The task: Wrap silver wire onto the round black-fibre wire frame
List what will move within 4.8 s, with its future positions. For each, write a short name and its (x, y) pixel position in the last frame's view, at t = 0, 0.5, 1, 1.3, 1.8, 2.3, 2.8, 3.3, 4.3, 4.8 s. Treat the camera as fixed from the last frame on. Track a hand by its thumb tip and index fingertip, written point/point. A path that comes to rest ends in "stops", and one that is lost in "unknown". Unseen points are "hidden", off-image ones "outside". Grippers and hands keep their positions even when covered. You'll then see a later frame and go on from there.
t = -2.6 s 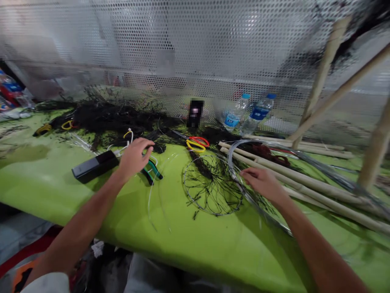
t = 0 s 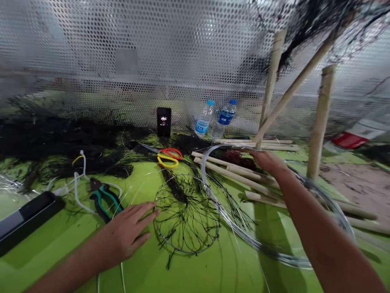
thin silver wire strands: (174, 171) (174, 171) (174, 171) (174, 171) (177, 168) (180, 165) (181, 164) (179, 130) (184, 158) (181, 188)
left hand: (147, 233)/(160, 212) (148, 231)/(160, 211) (148, 231)/(159, 210) (144, 211)/(151, 192) (161, 181)/(167, 169) (151, 176)/(150, 168) (153, 173)/(151, 170) (125, 157)/(130, 164) (170, 174)/(172, 176) (165, 200)/(166, 199)
right hand: (249, 157)/(249, 152) (240, 156)/(240, 151) unknown

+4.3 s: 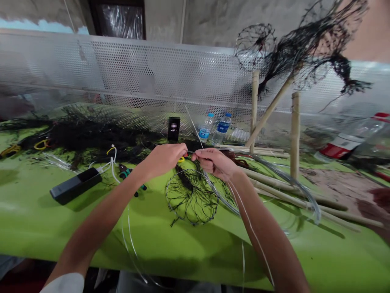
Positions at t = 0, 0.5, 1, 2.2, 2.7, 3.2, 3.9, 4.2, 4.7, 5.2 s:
thin silver wire strands: (190, 152) (187, 177) (188, 168) (185, 177) (185, 179) (186, 176) (183, 188) (181, 185) (181, 179) (180, 179)
left hand: (183, 153)/(183, 157) (177, 176)/(177, 178) (173, 168)/(173, 175) (180, 174)/(179, 176) (183, 177)/(181, 179) (183, 178)/(181, 181) (180, 187)/(179, 189) (179, 185)/(179, 187) (179, 179)/(178, 182) (179, 180)/(177, 185)
right hand: (194, 153)/(193, 160) (188, 177)/(189, 184) (196, 173)/(199, 179) (183, 179)/(181, 185) (182, 180)/(182, 185) (185, 174)/(184, 173) (183, 180)/(189, 179) (184, 183)/(188, 182) (179, 178)/(183, 181) (175, 181)/(186, 181)

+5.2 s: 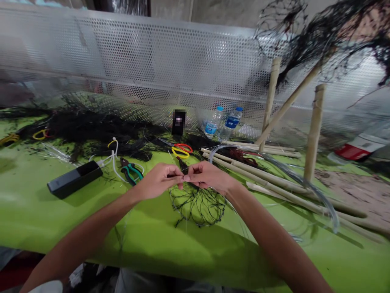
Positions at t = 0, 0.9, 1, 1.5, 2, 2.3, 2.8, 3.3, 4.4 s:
thin silver wire strands: (184, 177) (202, 165) (201, 166) (195, 159) (191, 154) (191, 156) (188, 160) (193, 158) (194, 162)
left hand: (185, 179)/(183, 184) (199, 163)/(193, 173) (200, 163)/(193, 173) (194, 158)/(187, 166) (190, 154)/(185, 158) (191, 155)/(187, 160) (190, 157)/(185, 163) (191, 157)/(186, 161) (193, 162)/(188, 168)
right hand: (182, 180)/(193, 180) (203, 163)/(206, 169) (199, 168)/(201, 171) (195, 162)/(194, 160) (194, 148)/(192, 156) (190, 158)/(193, 163) (187, 162)/(194, 166) (190, 161)/(194, 168) (192, 163)/(194, 168)

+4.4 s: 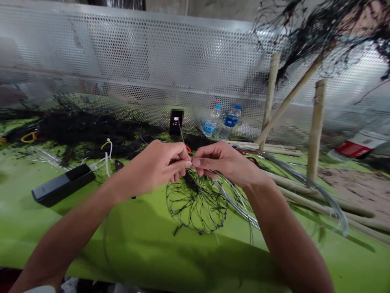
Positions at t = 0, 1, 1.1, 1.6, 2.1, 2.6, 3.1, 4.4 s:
thin silver wire strands: (192, 164) (192, 166) (192, 166) (187, 162) (182, 157) (187, 165) (186, 164) (189, 166)
left hand: (192, 164)/(186, 170) (191, 168)/(182, 178) (190, 167)/(181, 176) (185, 161)/(176, 169) (183, 159)/(174, 165) (186, 162)/(181, 169) (185, 165)/(182, 171) (185, 164)/(179, 173)
right hand: (190, 165)/(193, 170) (194, 169)/(203, 182) (192, 168)/(200, 179) (189, 168)/(187, 162) (185, 161)/(180, 158) (185, 157)/(191, 168) (185, 165)/(192, 173) (195, 166)/(198, 175)

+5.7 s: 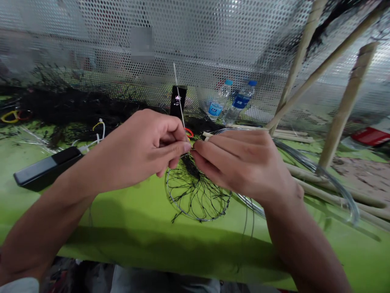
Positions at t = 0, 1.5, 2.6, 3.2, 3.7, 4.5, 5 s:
thin silver wire strands: (191, 146) (194, 149) (195, 146) (193, 147) (196, 142) (189, 138) (192, 140)
left hand: (189, 146)/(178, 159) (191, 146)/(183, 152) (190, 144)/(184, 150) (189, 148)/(181, 154) (190, 142)/(182, 146) (184, 139)/(177, 143) (187, 141)/(179, 144)
right hand: (196, 152)/(208, 163) (194, 129)/(197, 149) (191, 149)/(208, 159) (199, 152)/(207, 161) (195, 149)/(196, 161) (192, 142)/(188, 140) (193, 139)/(197, 150)

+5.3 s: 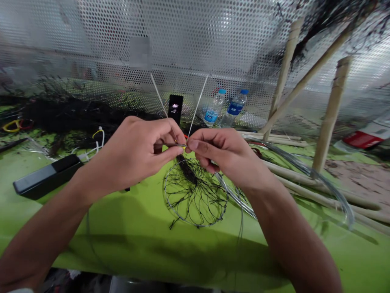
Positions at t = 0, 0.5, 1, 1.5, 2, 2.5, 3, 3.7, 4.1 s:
thin silver wire strands: (185, 146) (182, 144) (191, 148) (197, 158) (194, 159) (189, 156) (191, 154) (189, 145) (185, 140)
left hand: (180, 149)/(180, 147) (178, 147)/(180, 146) (185, 150)/(178, 158) (183, 160)/(190, 160) (181, 156)/(189, 155) (175, 156)/(174, 168) (184, 156)/(176, 166) (176, 146)/(173, 154) (180, 144)/(176, 149)
right hand: (183, 146)/(189, 155) (186, 146)/(184, 148) (191, 146)/(196, 157) (196, 166)/(203, 170) (198, 162)/(199, 172) (196, 155)/(195, 170) (198, 160)/(205, 178) (190, 149)/(190, 140) (193, 145)/(186, 147)

